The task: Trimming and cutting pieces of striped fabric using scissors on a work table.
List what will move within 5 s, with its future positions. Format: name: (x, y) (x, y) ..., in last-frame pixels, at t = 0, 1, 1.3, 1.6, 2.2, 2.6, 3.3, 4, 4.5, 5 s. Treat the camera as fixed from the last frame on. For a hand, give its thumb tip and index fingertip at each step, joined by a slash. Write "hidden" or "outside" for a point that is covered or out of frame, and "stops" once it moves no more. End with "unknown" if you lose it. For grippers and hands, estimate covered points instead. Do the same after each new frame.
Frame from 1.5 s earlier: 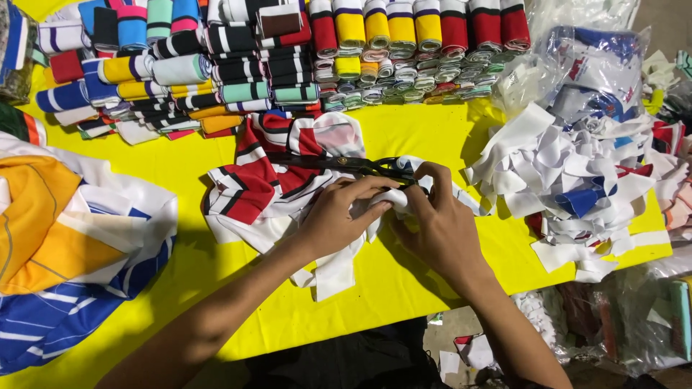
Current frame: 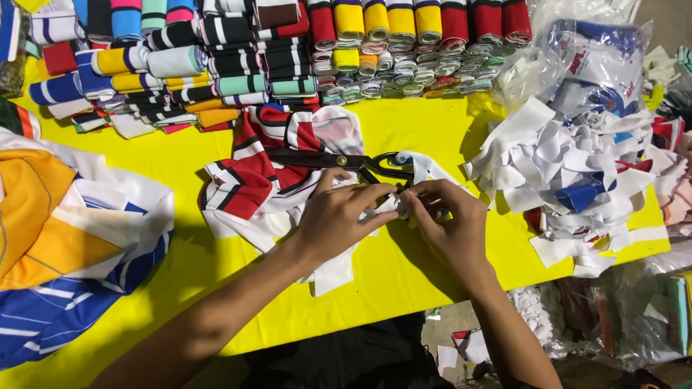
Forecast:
white fabric strip with blue stripe: (396, 204) (413, 208) (412, 205) (413, 205) (420, 195) (417, 186) (416, 182) (410, 178) stops
left hand: (393, 217)/(395, 189) (395, 222)/(398, 203) (386, 222)/(399, 208) (383, 213)/(396, 197) (410, 190)/(407, 179) (410, 192)/(408, 182) (409, 187)/(407, 175) stops
right hand: (407, 198)/(412, 193) (419, 226)/(421, 198) (421, 218)/(422, 204) (422, 225)/(420, 210) (415, 235)/(408, 218) (414, 221)/(398, 197) (422, 203)/(411, 189) (415, 185)/(407, 174) (431, 179)/(432, 166) (421, 184)/(433, 170)

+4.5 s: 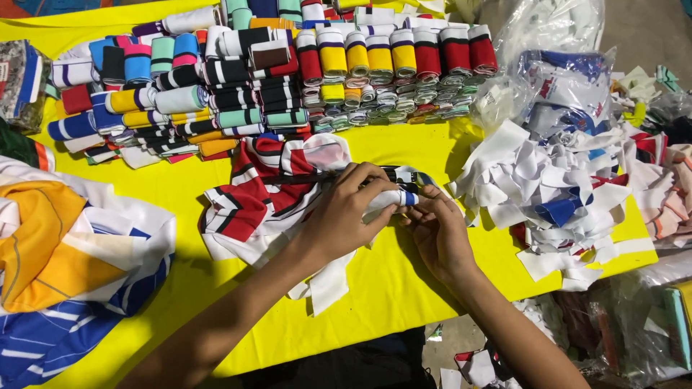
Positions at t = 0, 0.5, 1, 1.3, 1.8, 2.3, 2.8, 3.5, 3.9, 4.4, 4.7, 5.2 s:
white fabric strip with blue stripe: (400, 200) (396, 200) (396, 205) (395, 206) (393, 206) (395, 206) (393, 213) (394, 203) (393, 224) (397, 210) (395, 204) (400, 198)
left hand: (394, 207)/(394, 189) (397, 208)/(391, 193) (395, 199)/(395, 187) (390, 199)/(396, 190) (383, 199)/(388, 190) (393, 193)/(387, 196) (393, 227)/(397, 199) (390, 243)/(389, 236) (394, 240)/(395, 249) (386, 240)/(391, 204) (382, 209)/(393, 180) (389, 204)/(389, 181)
right hand: (420, 199)/(421, 187) (409, 204)/(421, 190) (404, 210)/(413, 189) (404, 208)/(403, 193) (397, 214)/(397, 202) (399, 216)/(394, 202) (401, 214)/(400, 202) (408, 196)/(411, 188) (409, 193)/(413, 188) (411, 197)/(408, 193) (400, 203)/(408, 191) (402, 206)/(410, 192)

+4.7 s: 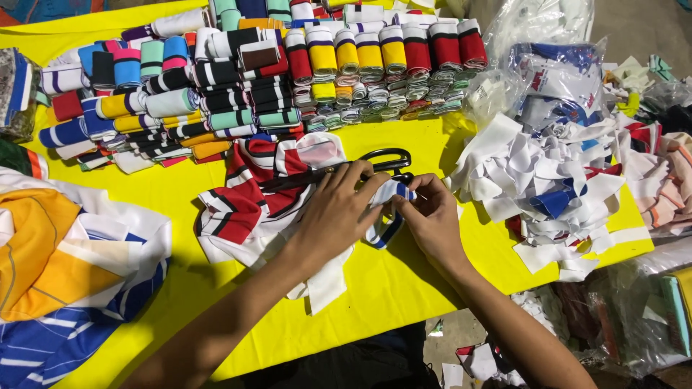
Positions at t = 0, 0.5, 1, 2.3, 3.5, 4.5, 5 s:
white fabric strip with blue stripe: (389, 201) (394, 195) (396, 194) (385, 194) (387, 176) (386, 174) (384, 180)
large black scissors: (329, 171) (317, 178) (316, 180) (314, 182) (306, 181) stops
left hand: (377, 206)/(386, 178) (384, 201)/(383, 178) (368, 198)/(382, 178) (373, 190)/(388, 166) (396, 177)/(385, 163) (390, 181)/(387, 159) (392, 185)/(377, 168)
right hand: (394, 200)/(402, 188) (396, 203)/(403, 189) (392, 194)/(408, 179) (385, 204)/(392, 198) (401, 180)/(405, 191) (398, 177)/(388, 174) (407, 168)/(385, 172)

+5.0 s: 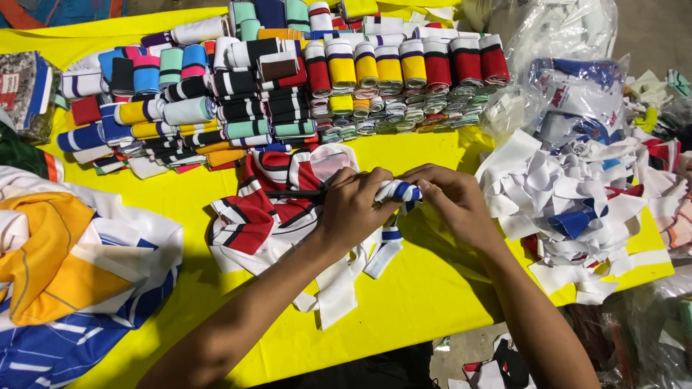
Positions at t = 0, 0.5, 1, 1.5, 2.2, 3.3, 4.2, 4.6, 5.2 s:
white fabric strip with blue stripe: (398, 193) (398, 206) (396, 195) (399, 192) (400, 191) (400, 191) (400, 195) (402, 200) (411, 205)
left hand: (405, 198)/(391, 180) (404, 207)/(394, 189) (411, 208)/(395, 183) (399, 194)/(400, 174) (395, 194)/(397, 178) (394, 202)/(401, 178) (396, 212)/(397, 185) (396, 207)/(389, 197) (399, 192)/(402, 168)
right hand: (423, 182)/(400, 185) (419, 201)/(401, 202) (411, 177)/(400, 170) (409, 170)/(397, 152) (416, 173)/(404, 168) (426, 157)/(418, 156) (420, 172)/(418, 168) (396, 215)/(384, 173) (398, 292)/(389, 238)

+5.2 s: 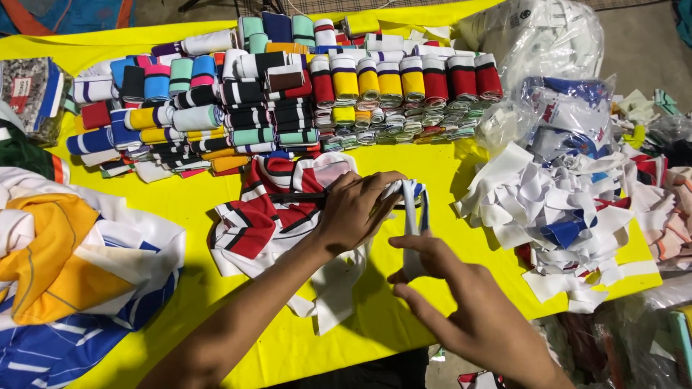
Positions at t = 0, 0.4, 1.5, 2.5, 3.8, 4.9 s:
white fabric strip with blue stripe: (411, 211) (412, 202) (409, 195) (404, 196) (400, 189) (405, 203)
left hand: (399, 199)/(403, 176) (395, 196)/(411, 174) (390, 195)/(413, 170) (391, 198)/(395, 184) (383, 210)/(369, 196) (394, 195)/(401, 184)
right hand: (399, 293)/(391, 241) (353, 284)/(351, 235) (403, 217)/(415, 211) (406, 216)/(421, 228) (399, 204)/(404, 203) (422, 213)/(415, 214)

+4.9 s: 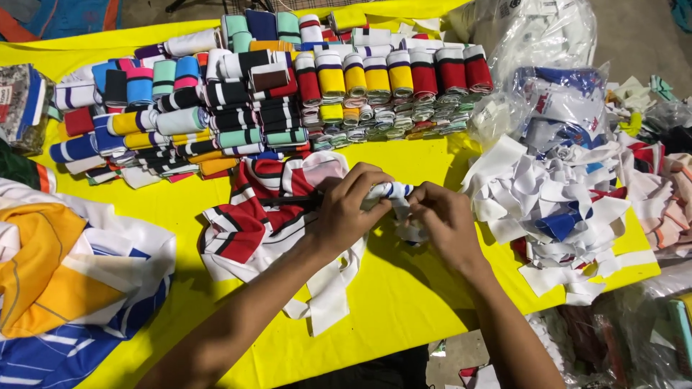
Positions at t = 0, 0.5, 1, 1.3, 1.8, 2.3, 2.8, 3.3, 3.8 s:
white fabric strip with blue stripe: (398, 200) (397, 204) (390, 194) (394, 200) (392, 196) (398, 192) (392, 190) (390, 187) (388, 183)
left hand: (386, 192)/(392, 181) (392, 200)/(382, 194) (396, 202)/(381, 179) (399, 202)/(388, 169) (396, 194)/(392, 159) (395, 189)/(399, 170) (391, 184)/(403, 175) (395, 188)/(402, 176) (392, 181)/(398, 162)
right hand: (416, 210)/(408, 211) (403, 188)/(390, 197) (399, 182)/(394, 173) (403, 174)/(410, 161) (400, 179)/(394, 189) (414, 169)/(420, 163) (397, 207)/(397, 209) (375, 236)/(380, 222) (401, 197)/(413, 178)

